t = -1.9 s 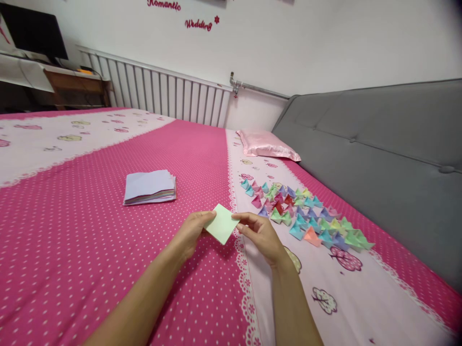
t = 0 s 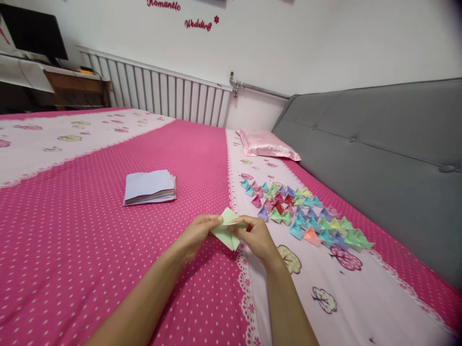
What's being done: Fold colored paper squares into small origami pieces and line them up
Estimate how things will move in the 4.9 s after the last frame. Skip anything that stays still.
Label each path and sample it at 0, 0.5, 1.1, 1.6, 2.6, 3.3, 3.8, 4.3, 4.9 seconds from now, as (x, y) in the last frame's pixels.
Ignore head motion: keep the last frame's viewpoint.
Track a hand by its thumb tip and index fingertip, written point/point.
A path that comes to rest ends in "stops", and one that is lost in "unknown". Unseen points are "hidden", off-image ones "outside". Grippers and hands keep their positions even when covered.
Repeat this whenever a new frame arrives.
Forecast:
light green folded paper: (228, 229) (232, 225) (232, 235) (234, 242) (227, 229) (235, 235) (235, 234) (231, 226) (222, 227)
left hand: (225, 218)/(231, 228) (230, 220)/(237, 225) (233, 227)/(233, 239) (240, 237)/(235, 247) (232, 226)/(234, 230) (233, 221)/(235, 239) (232, 218)/(234, 241) (232, 219)/(231, 219) (231, 224)/(224, 226)
right hand: (232, 228)/(227, 224) (229, 222)/(241, 212) (233, 220)/(232, 220) (230, 219)/(230, 224) (238, 214)/(236, 227) (239, 213)/(238, 219) (240, 212)/(239, 220) (241, 211)/(239, 218) (231, 224)/(229, 223)

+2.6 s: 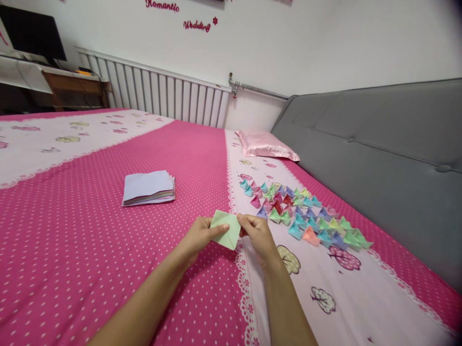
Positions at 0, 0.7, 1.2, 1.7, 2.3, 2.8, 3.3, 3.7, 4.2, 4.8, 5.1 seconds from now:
light green folded paper: (227, 230) (234, 235) (234, 235) (230, 227) (221, 228) (237, 213) (235, 231) (226, 215) (228, 218) (233, 222) (232, 223)
left hand: (231, 226)/(233, 230) (233, 221)/(235, 239) (231, 219)/(233, 241) (231, 219)/(230, 220) (230, 224)/(224, 226) (209, 202)/(219, 202) (229, 221)/(232, 218) (216, 205)/(224, 205) (212, 203)/(227, 208) (231, 223)/(234, 212) (230, 220)/(234, 213)
right hand: (238, 214)/(236, 227) (239, 213)/(237, 220) (240, 212)/(238, 220) (241, 211)/(239, 218) (230, 225)/(228, 223) (243, 217)/(245, 214) (240, 223)/(245, 224) (244, 224)/(239, 211) (241, 223)/(238, 214) (237, 219)/(235, 218) (235, 219)/(241, 220)

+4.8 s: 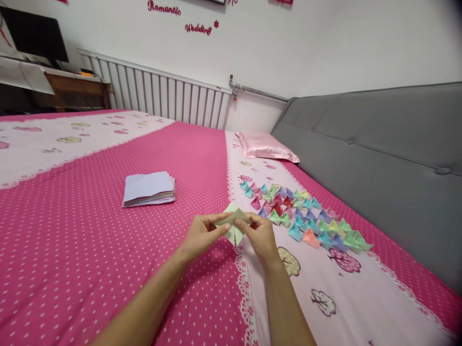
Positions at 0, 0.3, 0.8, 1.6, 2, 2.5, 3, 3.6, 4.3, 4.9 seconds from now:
light green folded paper: (233, 224) (233, 225) (232, 226) (221, 235) (228, 227) (231, 223) (227, 231) (221, 225) (224, 228) (222, 235)
left hand: (232, 225)/(235, 214) (231, 221)/(234, 214) (230, 221)/(232, 219) (220, 212)/(220, 226) (223, 212)/(225, 221) (224, 212)/(228, 220) (228, 218)/(230, 225) (220, 215)/(223, 218) (227, 220)/(231, 225) (230, 222)/(229, 226)
right hand: (237, 221)/(236, 220) (235, 220)/(241, 221) (236, 220)/(236, 217) (233, 223)/(228, 215) (239, 216)/(237, 211) (243, 214)/(242, 210) (238, 219)/(235, 217) (236, 225)/(231, 219) (235, 218)/(239, 221) (231, 224)/(240, 220)

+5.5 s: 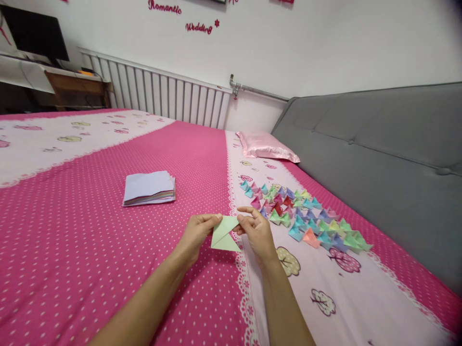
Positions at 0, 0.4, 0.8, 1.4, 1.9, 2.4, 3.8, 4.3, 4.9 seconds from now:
light green folded paper: (225, 234) (229, 234) (236, 232) (231, 225) (233, 221) (233, 216) (232, 211) (225, 217) (226, 214)
left hand: (225, 214)/(226, 227) (226, 217)/(227, 229) (219, 223)/(234, 213) (221, 225)/(234, 215) (232, 226)/(244, 223) (233, 218)/(242, 225) (231, 229)/(229, 216) (229, 221)/(229, 225) (232, 225)/(234, 217)
right hand: (238, 215)/(238, 210) (228, 228)/(234, 215) (237, 222)/(242, 212) (234, 225)/(236, 208) (234, 219)/(242, 203) (228, 222)/(235, 210) (241, 215)/(243, 211) (235, 220)/(236, 215) (230, 217)/(230, 212)

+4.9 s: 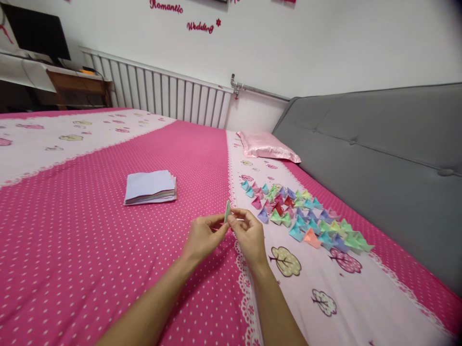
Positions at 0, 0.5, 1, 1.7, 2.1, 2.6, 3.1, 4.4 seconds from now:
light green folded paper: (227, 213) (236, 217) (234, 221) (235, 218) (233, 220) (228, 221) (229, 219) (223, 222)
left hand: (233, 225)/(235, 216) (236, 228)/(239, 217) (236, 225)/(237, 219) (232, 228)/(234, 219) (229, 230)/(228, 214) (224, 229)/(229, 216) (225, 229)/(231, 213) (224, 217)/(230, 211)
right hand: (231, 216)/(231, 211) (237, 214)/(238, 211) (238, 213)/(235, 212) (233, 221)/(232, 215) (232, 223)/(228, 216) (230, 224)/(225, 212) (230, 222)/(227, 211) (236, 223)/(221, 210)

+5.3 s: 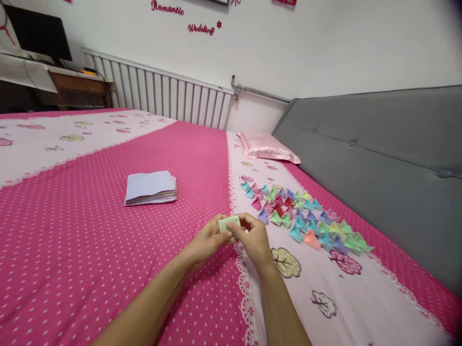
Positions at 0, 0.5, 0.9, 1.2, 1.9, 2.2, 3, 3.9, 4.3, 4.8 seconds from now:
light green folded paper: (229, 225) (238, 226) (239, 228) (239, 227) (233, 218) (235, 221) (238, 226) (222, 224) stops
left hand: (238, 232)/(234, 226) (243, 235)/(239, 243) (244, 236)/(239, 245) (243, 236)/(239, 244) (238, 227)/(236, 235) (241, 230)/(237, 239) (244, 238)/(239, 249) (222, 215)/(226, 220) stops
right hand: (230, 223)/(230, 218) (245, 212)/(245, 224) (247, 213)/(248, 227) (247, 212)/(249, 226) (233, 220)/(232, 219) (236, 216)/(235, 223) (244, 213)/(243, 223) (238, 223)/(231, 210) (234, 234)/(224, 225) (233, 236)/(223, 224)

